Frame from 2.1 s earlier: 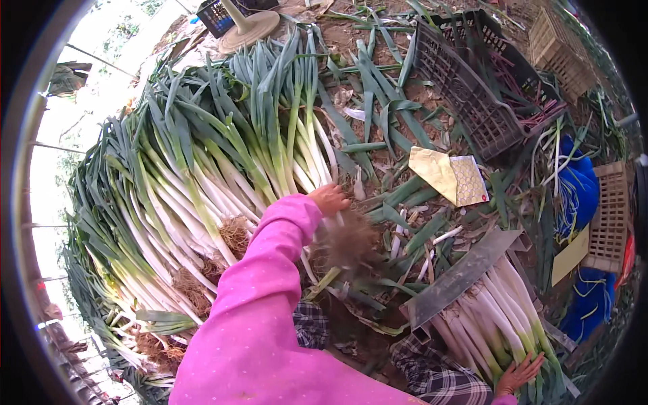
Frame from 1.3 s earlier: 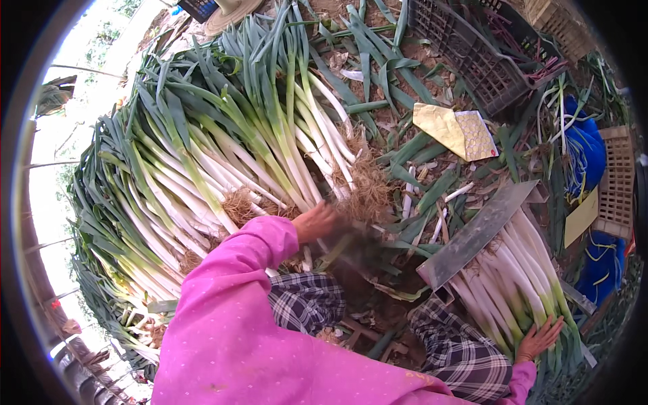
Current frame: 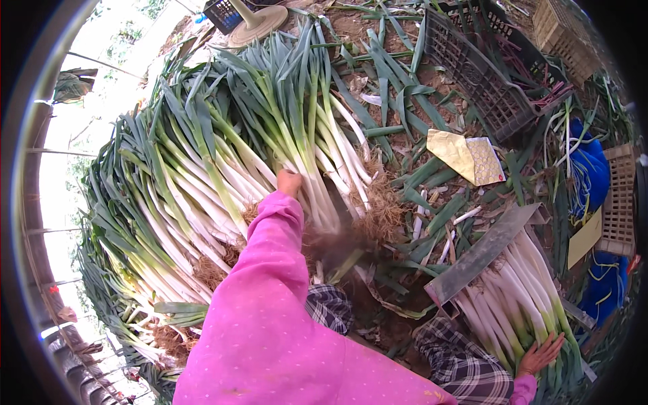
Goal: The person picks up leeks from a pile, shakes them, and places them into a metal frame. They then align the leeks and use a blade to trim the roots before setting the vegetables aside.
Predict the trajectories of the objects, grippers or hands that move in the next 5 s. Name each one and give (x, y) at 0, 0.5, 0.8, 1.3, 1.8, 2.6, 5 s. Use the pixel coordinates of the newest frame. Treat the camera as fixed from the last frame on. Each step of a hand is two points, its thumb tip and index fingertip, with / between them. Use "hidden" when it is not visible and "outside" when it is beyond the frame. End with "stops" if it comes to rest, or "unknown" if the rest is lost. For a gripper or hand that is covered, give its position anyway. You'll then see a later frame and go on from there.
long white and green leek: (292, 170) (276, 147) (576, 114) hidden hidden hidden hidden
left hand: (293, 173)/(290, 174) (273, 115)/(269, 98) unknown
right hand: (540, 335)/(555, 325) (534, 332)/(551, 323) (526, 331)/(543, 321) (526, 332)/(543, 323) (537, 338)/(553, 329) (542, 342)/(557, 333) (525, 357)/(555, 341)

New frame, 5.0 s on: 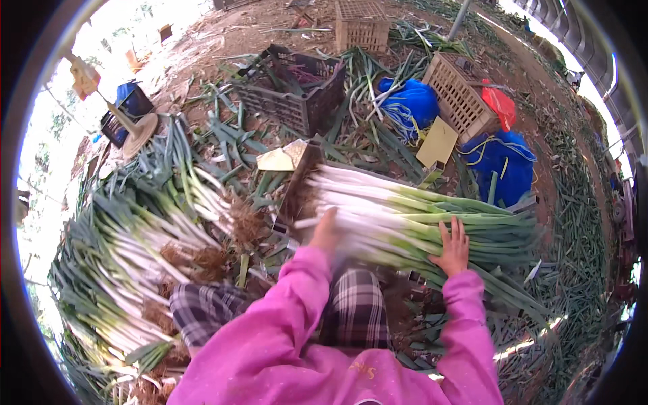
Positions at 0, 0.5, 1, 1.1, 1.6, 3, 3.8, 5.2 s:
long white and green leek: (400, 218) (400, 218) (400, 218) (399, 209) (430, 178) hidden hidden hidden
left hand: (325, 206)/(322, 195) (289, 200)/(298, 203) (359, 217)/(352, 218) (386, 213)/(383, 205) (444, 193)/(452, 186) (321, 245)/(329, 234) (328, 249)/(326, 237) (328, 242)/(315, 224)
right hand: (428, 245)/(436, 210) (411, 240)/(413, 216) (410, 246)/(416, 228) (407, 248)/(413, 229) (407, 246)/(418, 223) (419, 273)/(417, 264) (419, 273)/(417, 263) (396, 259)/(395, 253)

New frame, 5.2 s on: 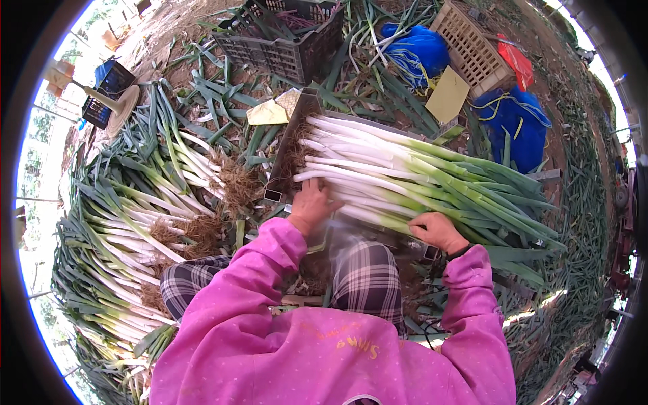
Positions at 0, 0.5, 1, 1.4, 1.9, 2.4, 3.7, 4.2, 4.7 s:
long white and green leek: hidden hidden hidden hidden hidden hidden hidden (443, 177) (431, 205)
left hand: (341, 203)/(326, 183) (337, 208)/(327, 189) (325, 205)/(321, 183) (351, 214)/(347, 191) (353, 212)/(350, 188) (350, 181)/(356, 172) (310, 183)/(312, 175) (337, 180)/(333, 166) (333, 207)/(337, 189)
right hand: (415, 227)/(414, 220) (449, 218)/(449, 210) (423, 207)/(424, 201) (396, 211)/(394, 205) (441, 221)/(438, 213) (439, 214)/(439, 213) unknown

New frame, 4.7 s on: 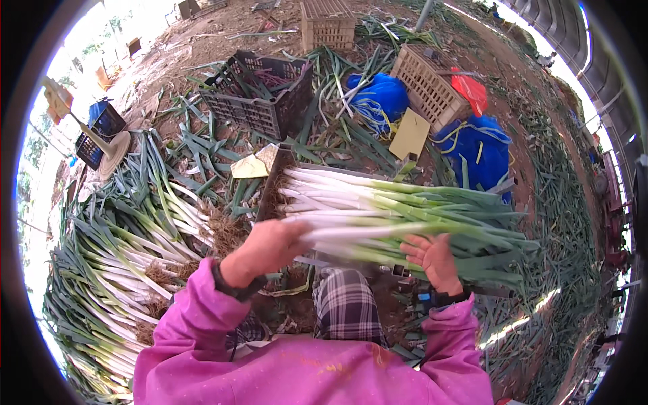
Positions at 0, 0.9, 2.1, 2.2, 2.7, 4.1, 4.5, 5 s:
long white and green leek: hidden hidden (399, 242) (391, 248) (390, 253) hidden hidden hidden
long white and green leek: hidden hidden hidden hidden hidden (384, 232) (384, 232) (394, 211)
left hand: (309, 242)/(312, 227) (315, 193)/(317, 186) (345, 231)/(353, 222) (347, 246)/(354, 233) (308, 237)/(307, 235) (313, 233)/(316, 219) (302, 222)/(303, 221) (305, 208)/(309, 205)
right hand: (430, 235)/(420, 237) (434, 208)/(443, 194) (453, 257)/(451, 242) (444, 262)/(441, 249) (401, 258)/(403, 258) (417, 239)/(417, 234) (418, 240)/(420, 235) (444, 219)/(445, 212)

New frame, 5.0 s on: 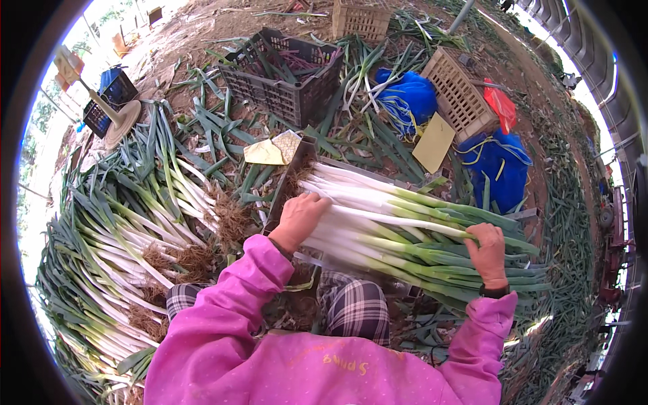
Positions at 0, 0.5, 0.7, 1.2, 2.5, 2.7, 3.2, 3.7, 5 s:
long white and green leek: (415, 223) (400, 234) (410, 234) hidden hidden hidden hidden hidden hidden
left hand: (321, 207)/(326, 203) (307, 213)/(307, 212) (311, 218)/(309, 216) (147, 256)/(144, 257) (154, 281)/(156, 277) (131, 273)/(133, 253) (153, 279)/(161, 271) (153, 266)/(159, 255) unknown
right hand: (464, 238)/(466, 232) (430, 242)/(427, 237) (426, 240)/(424, 228) (414, 241)/(418, 219) (419, 198)/(416, 186) (407, 207)/(403, 194) (420, 224)/(418, 212) (439, 245)/(438, 234) (47, 303)/(32, 196)

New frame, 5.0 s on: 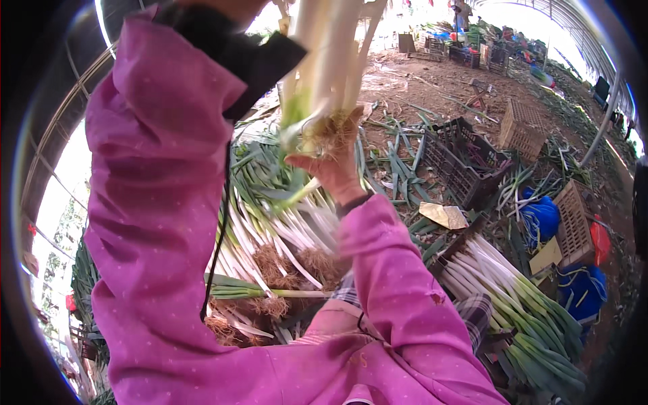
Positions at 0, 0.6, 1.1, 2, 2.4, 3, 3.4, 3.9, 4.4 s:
bunch of leeks: (326, 56) (625, 119) hidden (512, 287) (531, 296) stops
leek with bushy roots: hidden hidden hidden hidden hidden (544, 320) (533, 323) (530, 301) (504, 300)
right hand: (295, 157)/(349, 102) (597, 103)/(619, 103) unknown

